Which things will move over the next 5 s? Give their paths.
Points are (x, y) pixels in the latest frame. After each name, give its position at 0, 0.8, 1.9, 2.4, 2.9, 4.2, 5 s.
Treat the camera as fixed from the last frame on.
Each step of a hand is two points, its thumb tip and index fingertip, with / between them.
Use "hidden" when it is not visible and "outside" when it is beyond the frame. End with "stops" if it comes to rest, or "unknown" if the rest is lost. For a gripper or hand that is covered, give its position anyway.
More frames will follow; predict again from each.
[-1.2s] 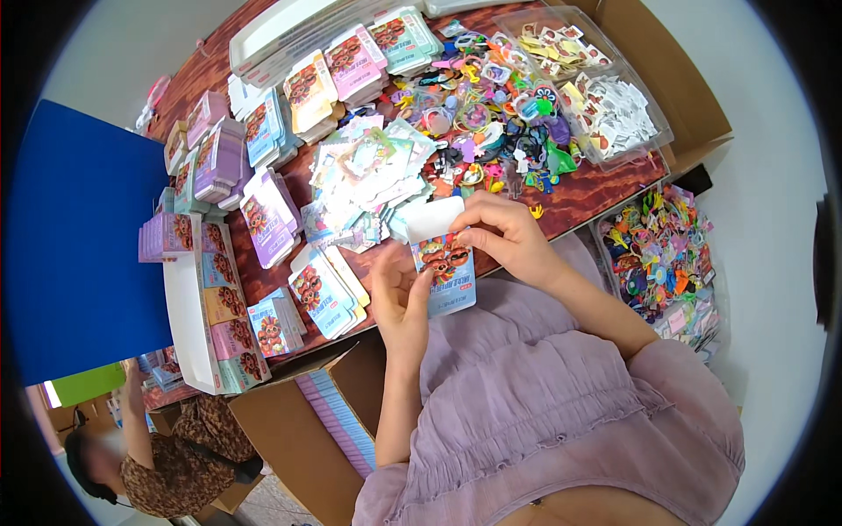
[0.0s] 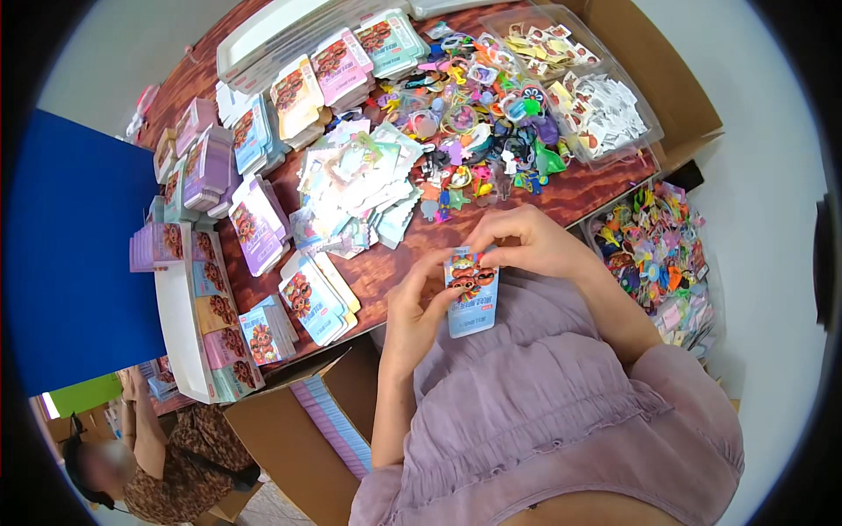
small light-blue printed carton: (471, 289) (383, 270) (403, 253) (401, 251) (424, 241) (433, 232) (434, 235)
pastel paper card: hidden (351, 163) (409, 244) (407, 242) (430, 229) (438, 221) (440, 226)
small purple trinket in clear wrapper: (424, 124) (424, 124) (424, 124) (421, 118) (447, 184) hidden hidden
left hand: (454, 290)/(439, 243) (414, 287)/(362, 254) (424, 270)/(376, 235) (423, 272)/(374, 235) (442, 264)/(394, 223) (457, 252)/(417, 208) (457, 257)/(415, 212)
right hand: (481, 261)/(476, 254) (371, 168)/(352, 144) (455, 141)/(447, 120) (418, 103)/(422, 94) (456, 167)/(452, 169) (595, 103)/(596, 102) (599, 105)/(596, 97)

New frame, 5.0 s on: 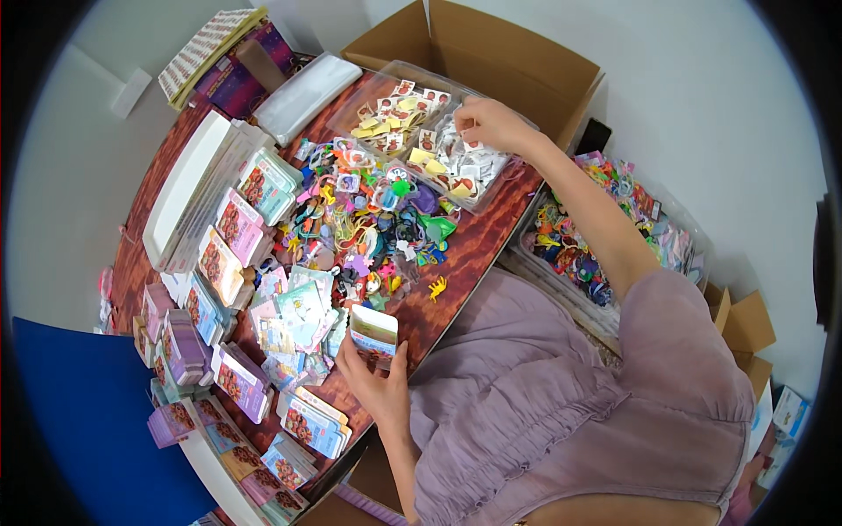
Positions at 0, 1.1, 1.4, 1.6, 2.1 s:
small light-blue printed carton: (374, 339) (379, 338) (377, 339) (389, 326) (382, 348)
pastel paper card: (375, 330) (380, 329) (378, 329) (390, 317) hidden
small white sticker: hidden hidden (496, 124) (475, 135) hidden
right hand: (468, 138)/(462, 131) (495, 151)/(488, 140) (493, 139)/(492, 129) (467, 151)/(462, 140) (388, 337)/(371, 326)

